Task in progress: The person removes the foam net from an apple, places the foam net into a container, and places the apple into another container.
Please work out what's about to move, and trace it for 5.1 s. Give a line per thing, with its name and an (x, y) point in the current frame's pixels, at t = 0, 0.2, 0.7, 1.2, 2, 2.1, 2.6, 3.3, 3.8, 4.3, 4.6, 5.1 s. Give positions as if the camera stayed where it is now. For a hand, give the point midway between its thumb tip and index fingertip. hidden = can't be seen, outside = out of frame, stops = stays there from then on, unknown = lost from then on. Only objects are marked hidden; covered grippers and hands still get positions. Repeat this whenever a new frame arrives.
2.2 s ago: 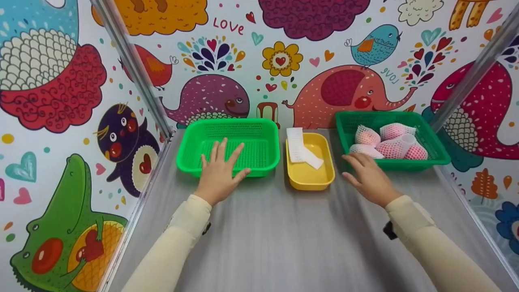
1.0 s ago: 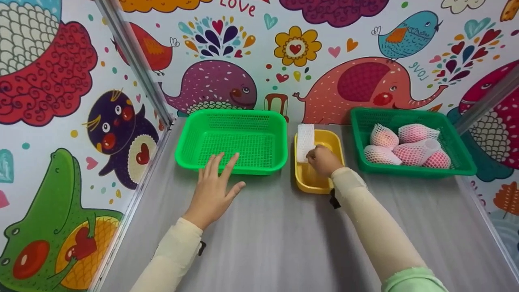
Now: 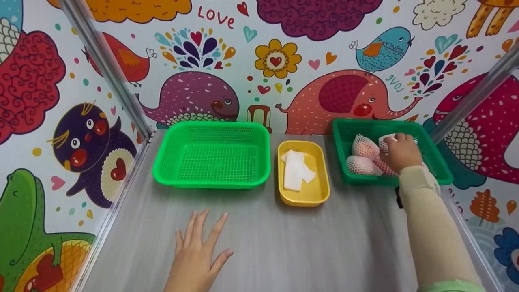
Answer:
red apple: (384, 165) (384, 165) (383, 162) (381, 164) (380, 164) (381, 163) (393, 162) (403, 158) (399, 160) (376, 170) (359, 180) (331, 199)
white foam net sleeve: (385, 165) (385, 165) (384, 161) (382, 162) (381, 162) (381, 162) (393, 161) (404, 157) (400, 160) (378, 170) (361, 181) (335, 200)
left hand: (231, 233) (226, 233) (221, 227) (220, 226) (216, 228) (216, 228) (213, 229) (216, 227) (218, 223) (243, 217) (254, 220) (267, 226)
right hand: (379, 153) (379, 156) (380, 163) (381, 171) (380, 172) (381, 171) (388, 166) (396, 158) (390, 162) (370, 172) (351, 183) (322, 203)

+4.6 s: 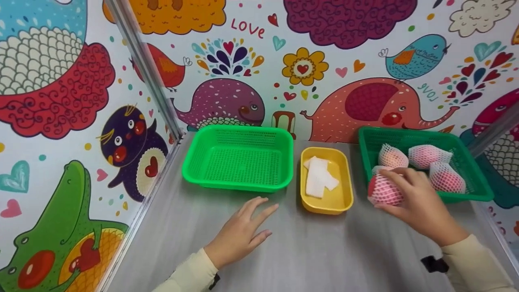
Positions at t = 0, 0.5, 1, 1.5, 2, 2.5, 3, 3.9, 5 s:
red apple: (384, 190) (354, 206) (330, 222) (314, 242) (306, 247) (302, 248) (306, 254) (298, 252) (288, 248)
white foam net sleeve: (387, 190) (357, 206) (333, 222) (316, 242) (308, 247) (304, 248) (310, 254) (307, 254) (318, 245)
left hand: (275, 222) (288, 229) (296, 237) (302, 243) (297, 249) (296, 245) (295, 248) (298, 250) (290, 244)
right hand: (376, 192) (345, 210) (320, 225) (306, 244) (297, 249) (295, 247) (308, 251) (302, 255) (324, 239)

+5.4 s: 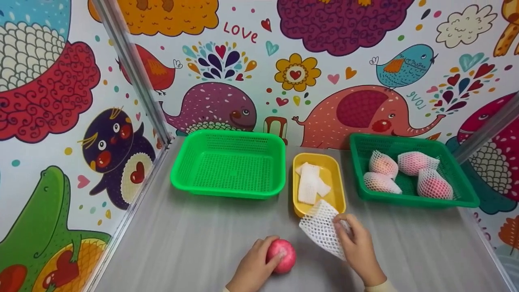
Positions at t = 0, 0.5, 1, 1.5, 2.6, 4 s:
red apple: (281, 255) (281, 256) (281, 256) (281, 255) (281, 251) (204, 172)
white foam net sleeve: (324, 230) (322, 191) (317, 193) (316, 186) (319, 190) (320, 192)
left hand: (283, 251) (285, 251) (284, 251) (284, 251) (285, 253) (206, 175)
right hand: (334, 224) (326, 198) (322, 200) (301, 209) (300, 214) (302, 215)

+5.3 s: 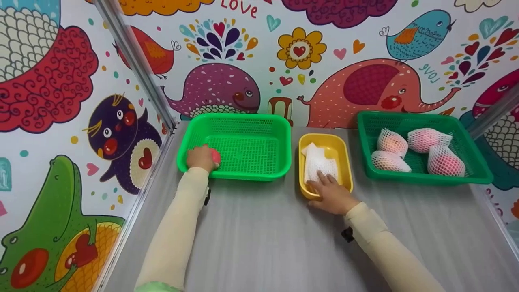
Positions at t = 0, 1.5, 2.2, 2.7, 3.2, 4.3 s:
red-yellow apple: (388, 161) (385, 160) (388, 160) (387, 160) (387, 154) (396, 148)
white foam net sleeve: (390, 162) (383, 160) (385, 160) (384, 160) (386, 154) (393, 148)
left hand: (212, 161) (211, 159) (211, 159) (211, 158) (211, 158) (214, 147)
right hand: (308, 196) (384, 166) (383, 163) (384, 164) (385, 159) (395, 147)

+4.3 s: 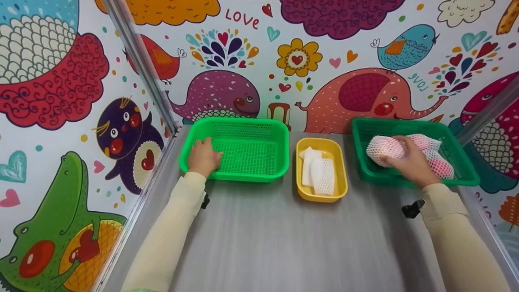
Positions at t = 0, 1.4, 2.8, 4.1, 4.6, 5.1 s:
red-yellow apple: (388, 151) (383, 193) (318, 234) (310, 238) (305, 242) (303, 240)
white foam net sleeve: (385, 151) (380, 192) (315, 234) (311, 238) stops
left hand: (216, 149) (260, 203) (290, 234) (295, 237) (298, 239) (302, 241)
right hand: (387, 150) (377, 193) (315, 233) (309, 238) stops

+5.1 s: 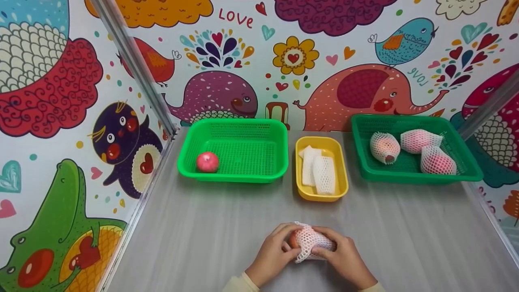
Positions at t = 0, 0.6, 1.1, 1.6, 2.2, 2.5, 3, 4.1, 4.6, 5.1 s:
red-yellow apple: (304, 241) (304, 242) (300, 242) (298, 241) stops
white foam net sleeve: (311, 242) (309, 242) (307, 243) (309, 243) (313, 240) (319, 235) (328, 213) (316, 170) stops
right hand: (309, 241) (306, 244) (307, 243) (311, 242) (321, 237) (330, 231) (339, 212) (307, 185) (300, 192) (299, 196)

